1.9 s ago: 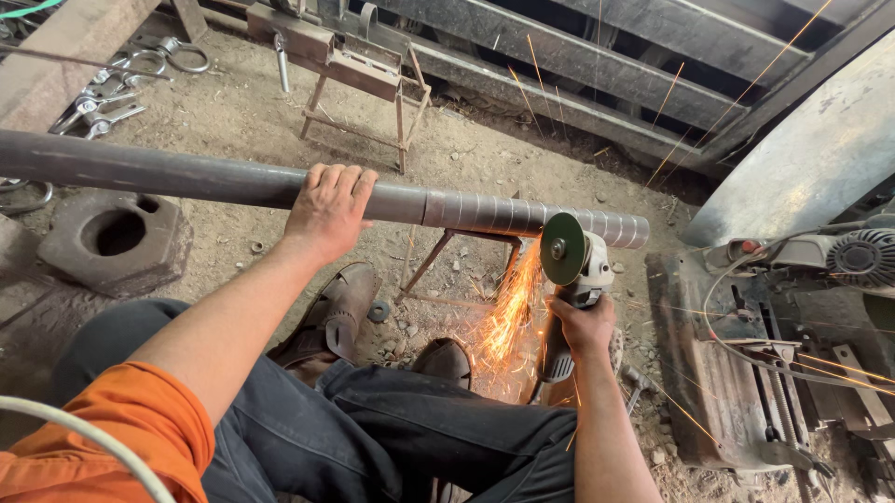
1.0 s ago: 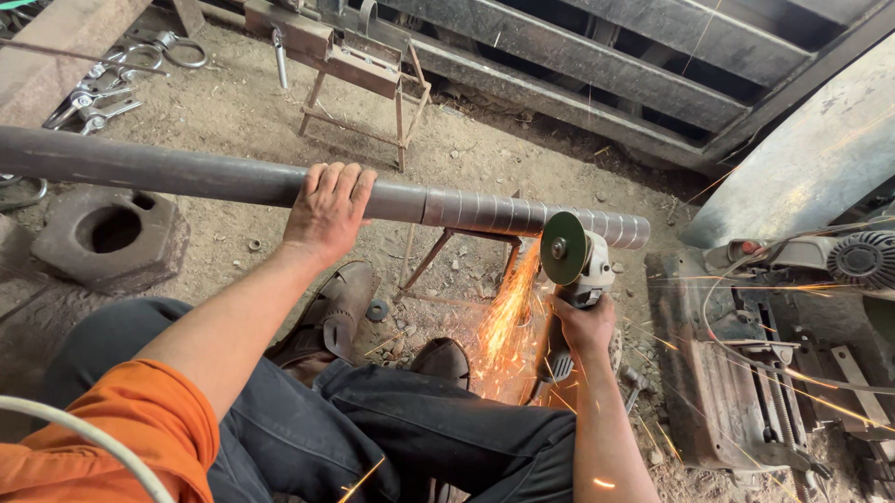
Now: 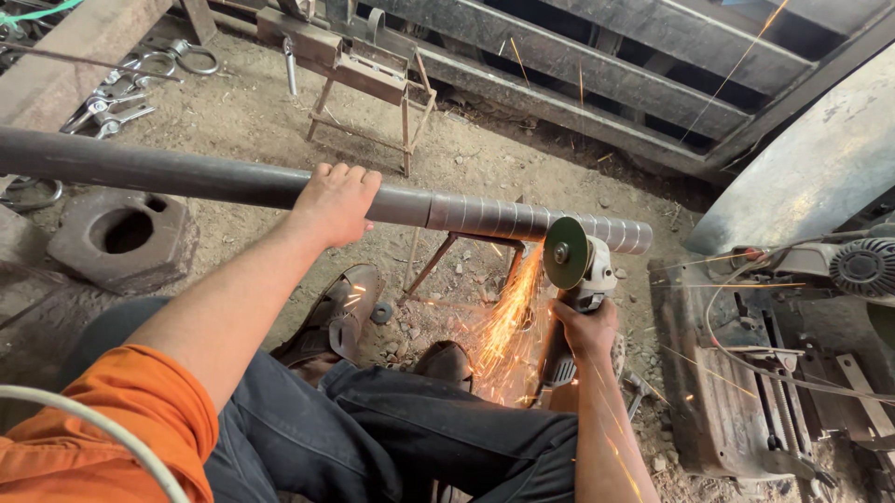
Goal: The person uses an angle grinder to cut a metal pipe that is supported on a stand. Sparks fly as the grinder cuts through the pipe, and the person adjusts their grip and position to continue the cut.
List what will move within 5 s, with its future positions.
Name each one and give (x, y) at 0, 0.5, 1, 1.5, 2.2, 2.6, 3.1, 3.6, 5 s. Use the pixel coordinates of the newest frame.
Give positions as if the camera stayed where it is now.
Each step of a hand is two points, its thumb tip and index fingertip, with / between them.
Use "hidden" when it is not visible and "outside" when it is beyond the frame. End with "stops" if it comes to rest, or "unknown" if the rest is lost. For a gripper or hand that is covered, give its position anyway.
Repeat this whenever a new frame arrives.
angle grinder with green disc: (585, 281) (585, 280) (586, 279) (586, 279) (586, 279) (584, 280) (586, 280) (587, 278) (604, 291)
left hand: (371, 227)/(369, 181) (371, 224)/(372, 173) (369, 219)/(372, 170) (357, 206)/(371, 168) (357, 205)/(371, 172) (370, 230)/(366, 183) (372, 227)/(369, 174) (370, 221)/(369, 171) (364, 207)/(376, 168)

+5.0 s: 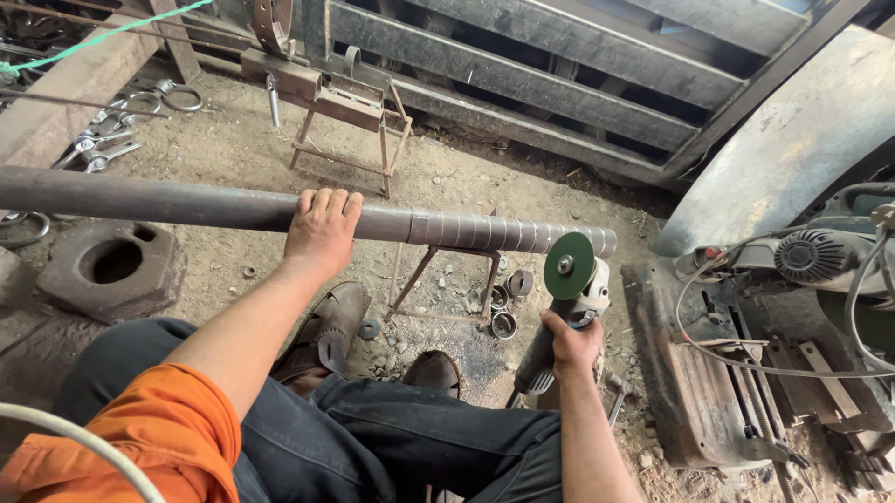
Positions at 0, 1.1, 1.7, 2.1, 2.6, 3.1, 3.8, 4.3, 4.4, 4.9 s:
angle grinder with green disc: (578, 300) (577, 294) (570, 293) (559, 297) stops
left hand: (342, 231)/(353, 193) (336, 232)/(347, 206) (335, 217)/(348, 197) (331, 232)/(343, 212) (336, 237)/(347, 208) (354, 252)/(349, 207) (351, 249)/(347, 207) (361, 254)/(350, 202) (359, 252)/(349, 201) (362, 244)/(350, 209)
right hand: (545, 313)/(567, 307) (545, 310)/(570, 307) (541, 311)/(565, 306) (531, 315)/(555, 311) (529, 316)/(548, 310) stops

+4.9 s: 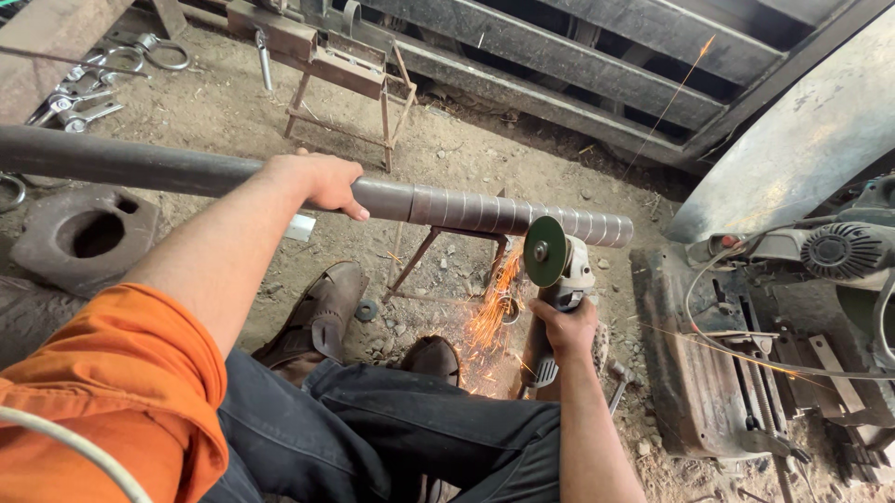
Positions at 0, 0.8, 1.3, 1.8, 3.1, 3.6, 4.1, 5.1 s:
long metal pipe with ring marks: (375, 198) (369, 203) (367, 207) (370, 204) (376, 192) (377, 195) (376, 197) (281, 184)
right hand: (533, 302)/(552, 293) (533, 298)/(557, 290) (533, 301)/(557, 295) (534, 298)/(554, 287) (544, 293)/(568, 284) (523, 298)/(538, 290) (521, 300)/(537, 292) (544, 297)/(563, 292)

